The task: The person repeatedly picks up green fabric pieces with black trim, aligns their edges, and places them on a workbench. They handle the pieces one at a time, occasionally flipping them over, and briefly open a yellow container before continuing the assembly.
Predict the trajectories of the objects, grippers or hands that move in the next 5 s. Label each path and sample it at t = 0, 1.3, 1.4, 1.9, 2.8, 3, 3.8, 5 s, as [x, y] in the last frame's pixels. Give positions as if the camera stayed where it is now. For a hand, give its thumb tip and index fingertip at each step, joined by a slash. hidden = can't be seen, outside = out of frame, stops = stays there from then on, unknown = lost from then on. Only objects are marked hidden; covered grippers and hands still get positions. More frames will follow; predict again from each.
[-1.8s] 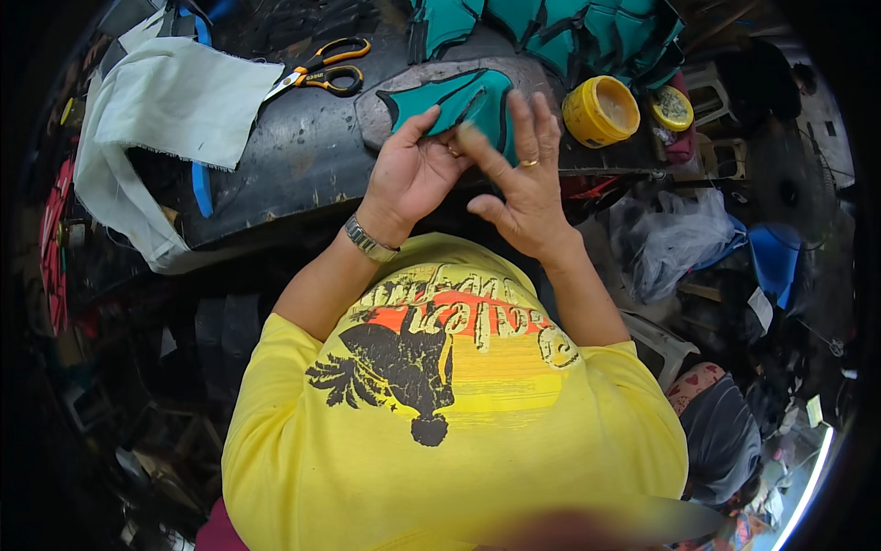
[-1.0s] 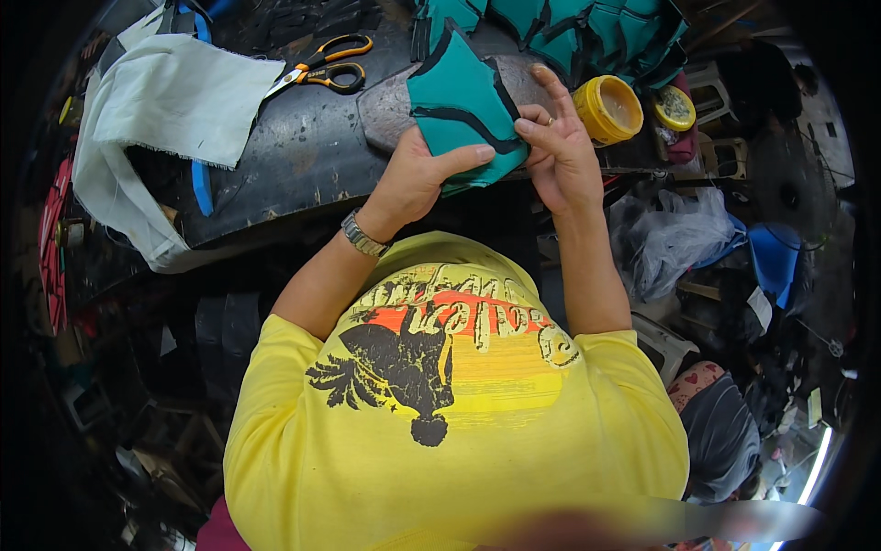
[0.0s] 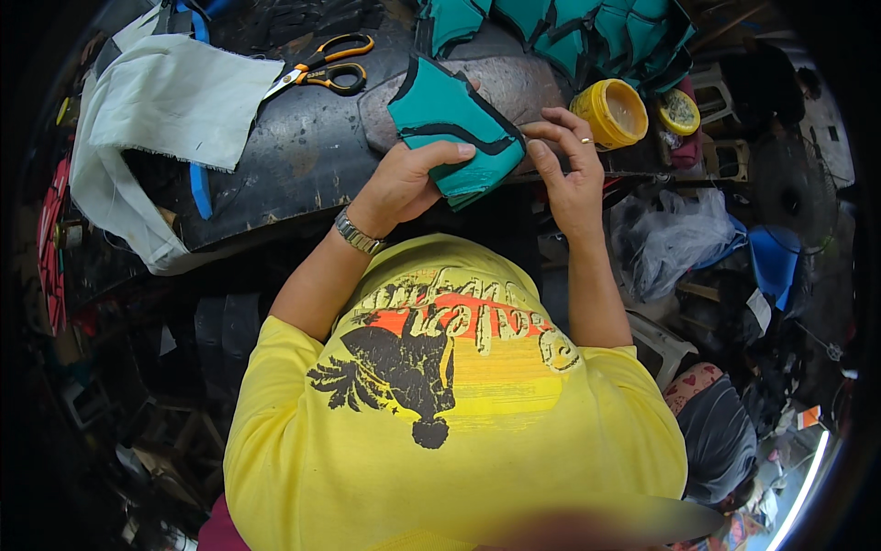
green fabric piece with black trim: [457, 129] [458, 138] [458, 139] [466, 141] [447, 127] [438, 120] outside [660, 18]
green fabric piece with black trim: [452, 19] [452, 19] [452, 19] [452, 19] [452, 19] [452, 19] [452, 19] outside
left hand: [467, 143]/[480, 127] [468, 171]/[467, 121] [468, 172]/[467, 126] [465, 161]/[469, 118] [462, 147]/[468, 112] [448, 134]/[457, 107] [468, 156]/[465, 97] [469, 155]/[467, 122]
right hand: [528, 147]/[532, 130] [505, 147]/[530, 88] [512, 136]/[533, 84] [560, 117]/[582, 82] [484, 170]/[493, 123] [463, 204]/[467, 148] [657, 10]/outside outside

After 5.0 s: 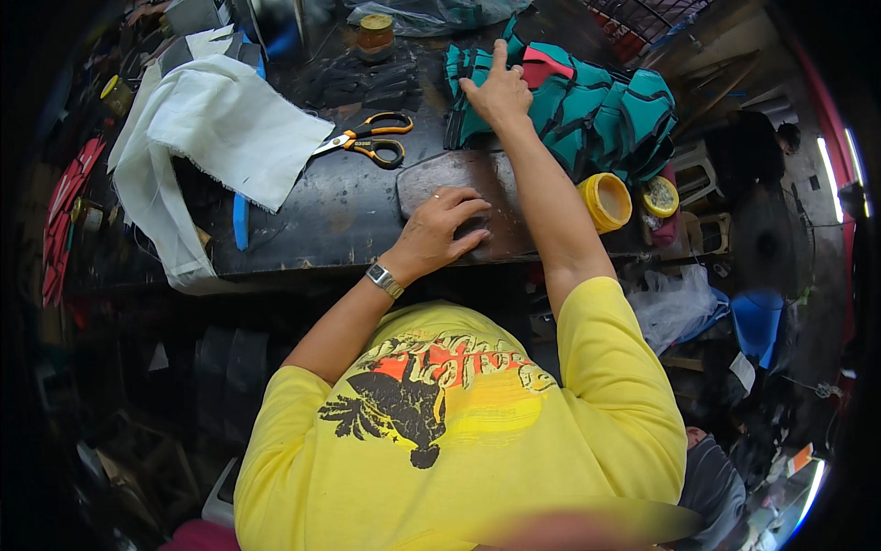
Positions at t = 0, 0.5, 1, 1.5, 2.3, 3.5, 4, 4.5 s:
green fabric piece with black trim: [476, 94] [503, 99] [431, 161] [483, 176] [493, 185] [499, 190] [492, 192] [486, 198]
left hand: [482, 235]/[483, 206] [489, 218]/[474, 160] [457, 184]/[459, 162] [467, 171]/[497, 162] [502, 194]/[519, 177] [462, 179]/[500, 178] [458, 182]/[490, 182] [493, 218]/[496, 196]
right hand: [462, 80]/[506, 39] [519, 96]/[568, 73] [610, 177]/[610, 173] [612, 204]/[623, 201] [539, 239]/[555, 190] [517, 278]/[515, 223] [498, 285]/[501, 226] [532, 225]/[545, 169]

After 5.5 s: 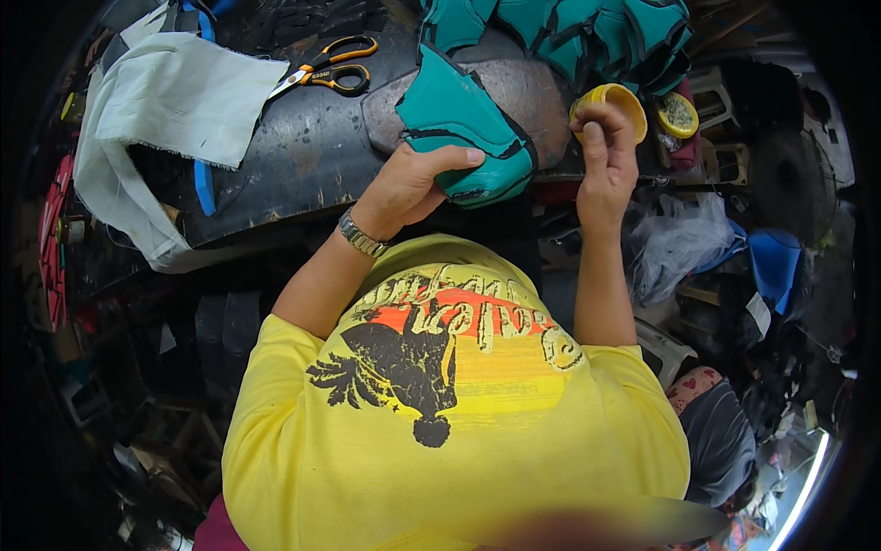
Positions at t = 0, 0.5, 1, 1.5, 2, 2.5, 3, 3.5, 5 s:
green fabric piece with black trim: [464, 129] [462, 129] [463, 131] [463, 130] [459, 131] [453, 135] [445, 137] [453, 141] [427, 120]
left hand: [476, 155]/[486, 133] [474, 155]/[485, 125] [493, 169]/[496, 118] [483, 175]/[491, 159] [476, 168]/[487, 145] [462, 138]/[479, 127] [418, 107]/[451, 101] [467, 164]/[467, 123] [457, 135]/[452, 108]
right hand: [588, 125]/[588, 103] [533, 154]/[535, 123] [522, 147]/[538, 102] [558, 133]/[587, 100] [524, 164]/[527, 139] [500, 194]/[506, 154] [499, 175]/[524, 97] [512, 141]/[535, 84] [464, 178]/[472, 130]

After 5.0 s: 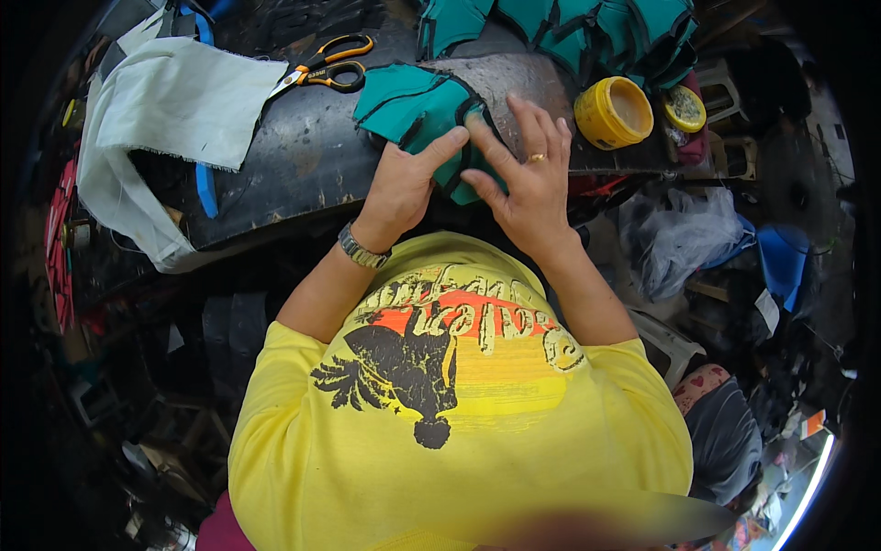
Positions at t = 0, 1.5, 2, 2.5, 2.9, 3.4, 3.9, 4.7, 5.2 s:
green fabric piece with black trim: [427, 117] [659, 3] stops
green fabric piece with black trim: [453, 22] [453, 22] [453, 22] [453, 22] [453, 22] [463, 1] [476, 62] [417, 84] [390, 70]
left hand: [457, 133]/[452, 104] [447, 154]/[442, 113] [449, 161]/[449, 131] [447, 159]/[446, 131] [451, 129]/[452, 95] [454, 30]/[433, 3] [457, 62]/[458, 36] [443, 94]/[465, 63] [430, 71]/[450, 40]
right hand: [466, 175]/[473, 127] outside unknown

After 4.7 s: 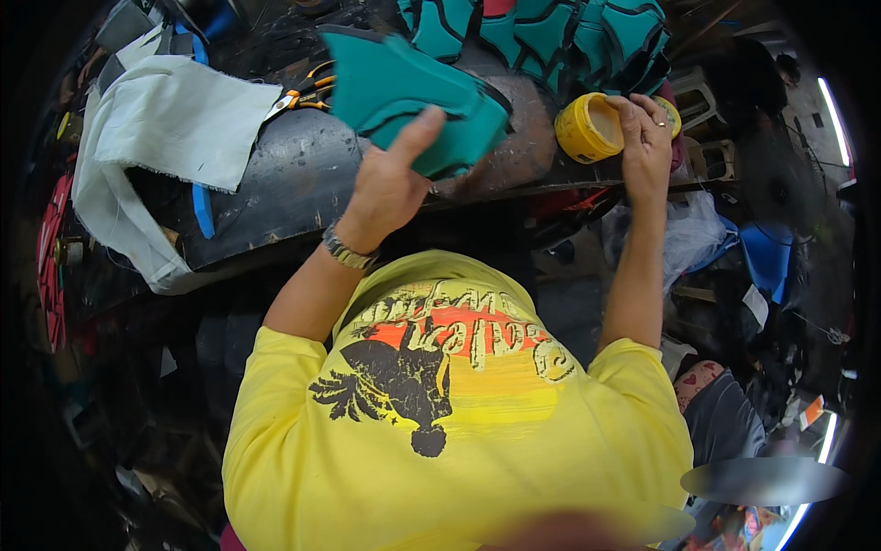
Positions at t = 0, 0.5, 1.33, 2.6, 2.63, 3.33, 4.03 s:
green fabric piece with black trim: [413, 107] [388, 95] [432, 109] [472, 139] [471, 133] [453, 128] [448, 136]
left hand: [434, 117]/[453, 87] [422, 95]/[439, 65] [457, 104]/[486, 107] [436, 105]/[476, 104] [438, 104]/[478, 102] [433, 106]/[461, 103] [466, 151]/[468, 110]
right hand: [612, 105]/[610, 97] [617, 116]/[628, 118] [493, 179]/[507, 122] [523, 199]/[511, 138] [518, 182]/[511, 124] [462, 217]/[453, 160] [503, 159]/[536, 95]

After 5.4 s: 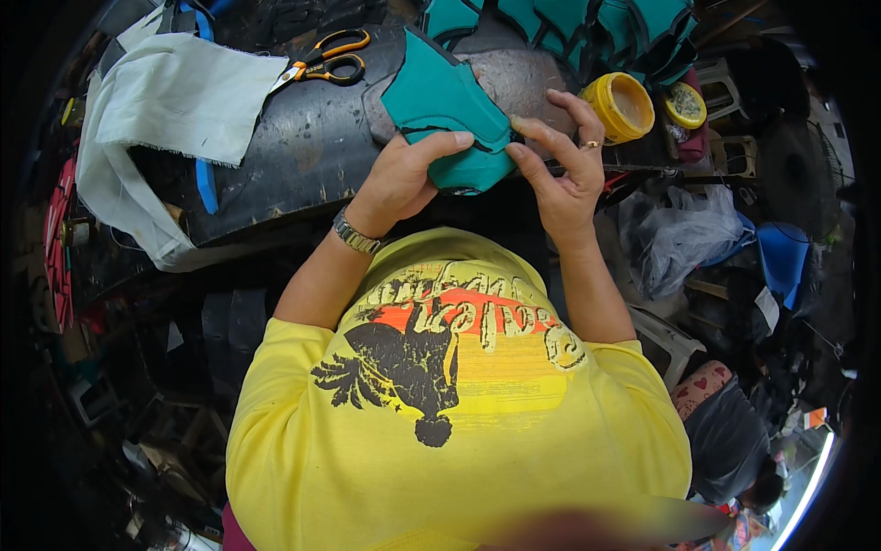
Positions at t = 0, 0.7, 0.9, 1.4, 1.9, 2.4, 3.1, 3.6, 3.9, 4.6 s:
green fabric piece with black trim: [447, 117] [446, 121] [441, 119] [448, 121] [450, 125] [444, 125] [443, 125] [440, 121] [429, 116] [458, 113]
left hand: [465, 131]/[478, 111] [425, 97]/[452, 62] [421, 96]/[448, 62] [466, 162]/[468, 87] [472, 166]/[471, 120] [457, 151]/[457, 114] [464, 156]/[463, 117] [471, 150]/[466, 114] [469, 154]/[461, 111] [478, 145]/[462, 94]
right hand: [509, 152]/[518, 123] [518, 143]/[514, 122] [503, 156]/[501, 137] [512, 141]/[545, 79] [518, 122]/[541, 76] [533, 123]/[534, 101] [499, 136]/[493, 115] [497, 143]/[501, 104] [475, 156]/[485, 109] [467, 187]/[533, 97]

